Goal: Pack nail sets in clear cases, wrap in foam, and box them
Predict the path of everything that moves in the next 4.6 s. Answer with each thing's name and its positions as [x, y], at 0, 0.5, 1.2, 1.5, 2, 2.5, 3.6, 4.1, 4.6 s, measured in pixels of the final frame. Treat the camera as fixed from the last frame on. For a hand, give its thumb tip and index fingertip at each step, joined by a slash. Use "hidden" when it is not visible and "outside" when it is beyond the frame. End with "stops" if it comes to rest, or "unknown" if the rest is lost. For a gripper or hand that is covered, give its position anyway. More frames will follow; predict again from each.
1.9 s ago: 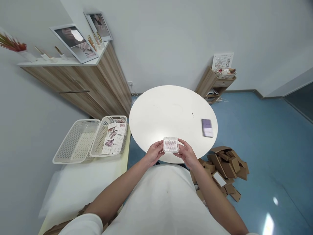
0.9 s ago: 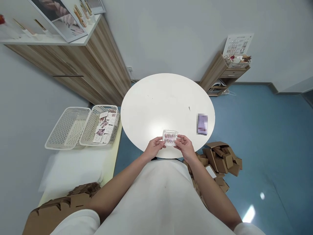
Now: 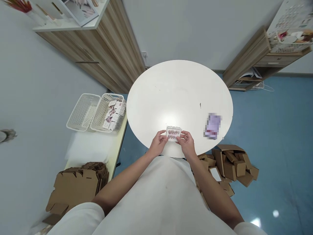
clear plastic case with press-on nails: [174, 134] [148, 120] [133, 113] [133, 110] stops
left hand: [168, 138]/[166, 132] [145, 127]/[144, 119] [131, 119]/[129, 112] [130, 117]/[129, 109] [130, 119]/[129, 110] [131, 124]/[128, 115] [115, 172]/[116, 164] [91, 183]/[88, 175] [83, 155]/[84, 153]
right hand: [178, 137]/[181, 133] [152, 124]/[155, 119] [134, 117]/[139, 111] [134, 116]/[139, 108] [134, 118]/[141, 108] [132, 121]/[143, 111] [123, 167]/[124, 160] [95, 178]/[98, 170] [92, 152]/[96, 144]

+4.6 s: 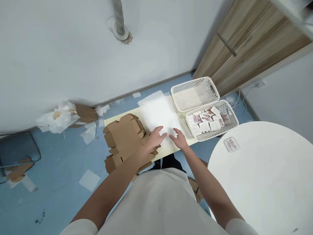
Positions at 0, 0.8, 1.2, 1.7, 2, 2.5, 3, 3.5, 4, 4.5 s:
white foam wrapping sheet: [161, 117] [159, 116] [160, 116] [164, 125] [165, 143] [184, 164] [226, 198] [247, 213] [238, 202] [242, 196]
left hand: [167, 133]/[164, 127] [162, 129]/[154, 123] [160, 128]/[150, 124] [165, 130]/[166, 127] [165, 152]/[170, 146] [188, 184]/[189, 182] [240, 220]/[231, 219] [252, 211]/[254, 213] [238, 191]/[236, 182] [239, 197]/[247, 187]
right hand: [170, 135]/[173, 128] [163, 130]/[161, 122] [164, 125]/[162, 124] [174, 129]/[176, 124] [174, 148]/[176, 141] [180, 189]/[189, 177] [231, 220]/[240, 212] outside [254, 231]/[258, 227] [236, 213]/[247, 210]

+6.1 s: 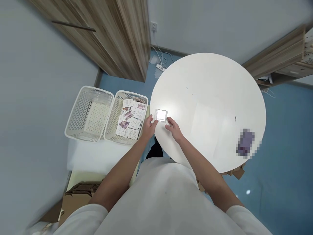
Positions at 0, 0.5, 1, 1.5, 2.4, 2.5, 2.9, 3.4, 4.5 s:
clear plastic case with press-on nails: [161, 116] [165, 116] [197, 135] [203, 147] [200, 147] [201, 147] [201, 149] [202, 155] hidden
white foam wrapping sheet: [205, 127] [205, 127] [205, 127] [205, 127] [201, 133] [201, 134] [204, 137] [203, 141] [201, 138]
left hand: [156, 120]/[152, 114] [160, 122]/[160, 117] [193, 140]/[193, 136] [201, 153]/[200, 148] [193, 157]/[199, 148] [193, 158]/[199, 148] [193, 160]/[200, 149] [196, 158]/[201, 156] [200, 144]/[197, 146]
right hand: [166, 125]/[168, 117] [167, 126]/[170, 117] [202, 148]/[202, 137] [210, 160]/[208, 149] [206, 156]/[207, 151] unknown

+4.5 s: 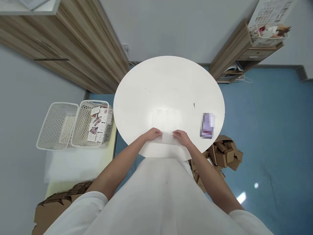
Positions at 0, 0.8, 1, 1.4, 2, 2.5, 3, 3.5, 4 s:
white foam wrapping sheet: [166, 130] [165, 131] [166, 132] [164, 141] [162, 138] [162, 136] [162, 134] [163, 134] [161, 138]
left hand: [162, 135]/[161, 138] [161, 142]/[166, 136] [163, 149]/[165, 137] [157, 156]/[160, 148] [155, 145]/[157, 144] [152, 137]/[149, 140] [149, 137]/[149, 137] [159, 148]/[163, 139] [159, 154]/[163, 144]
right hand: [174, 135]/[172, 135] [173, 140]/[169, 135] [169, 148]/[169, 139] [166, 157]/[166, 148] [168, 147]/[167, 148] [171, 138]/[174, 144] [174, 136]/[174, 137] [171, 142]/[175, 137] [167, 146]/[167, 145]

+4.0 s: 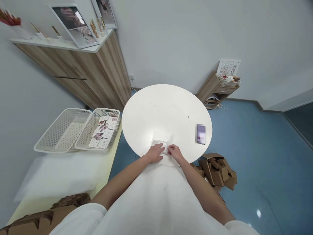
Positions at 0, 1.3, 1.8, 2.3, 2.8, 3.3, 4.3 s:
white foam wrapping sheet: [163, 144] [158, 145] [162, 145] [161, 144] [166, 143] [171, 147] [169, 139]
right hand: [169, 149]/[169, 149] [162, 156]/[161, 146] [162, 156]/[161, 146] [164, 149]/[162, 146] [169, 150]/[166, 143] [174, 158]/[169, 147] [173, 139]/[170, 134]

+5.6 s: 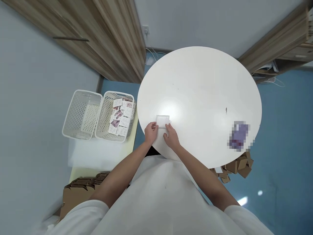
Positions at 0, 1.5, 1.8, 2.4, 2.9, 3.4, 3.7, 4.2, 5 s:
white foam wrapping sheet: [162, 121] [149, 110] stops
flat brown cardboard box blank: [76, 199] [76, 199] [76, 199] [76, 199] [90, 207] [89, 206] [87, 210] [81, 215] [95, 202]
left hand: [158, 126]/[157, 123] [153, 139]/[146, 133] [156, 152]/[150, 144] [118, 190]/[114, 182] [114, 214]/[105, 209] [114, 216]/[106, 209] [104, 218]/[110, 212] outside/[101, 230] [107, 210]/[98, 205]
right hand: [166, 134]/[166, 125] [161, 148]/[164, 131] [163, 162]/[163, 144] [124, 193]/[121, 181] [108, 198]/[102, 191] [107, 200]/[99, 190] [104, 212]/[101, 207] [86, 218]/[88, 198] [105, 210]/[106, 187]

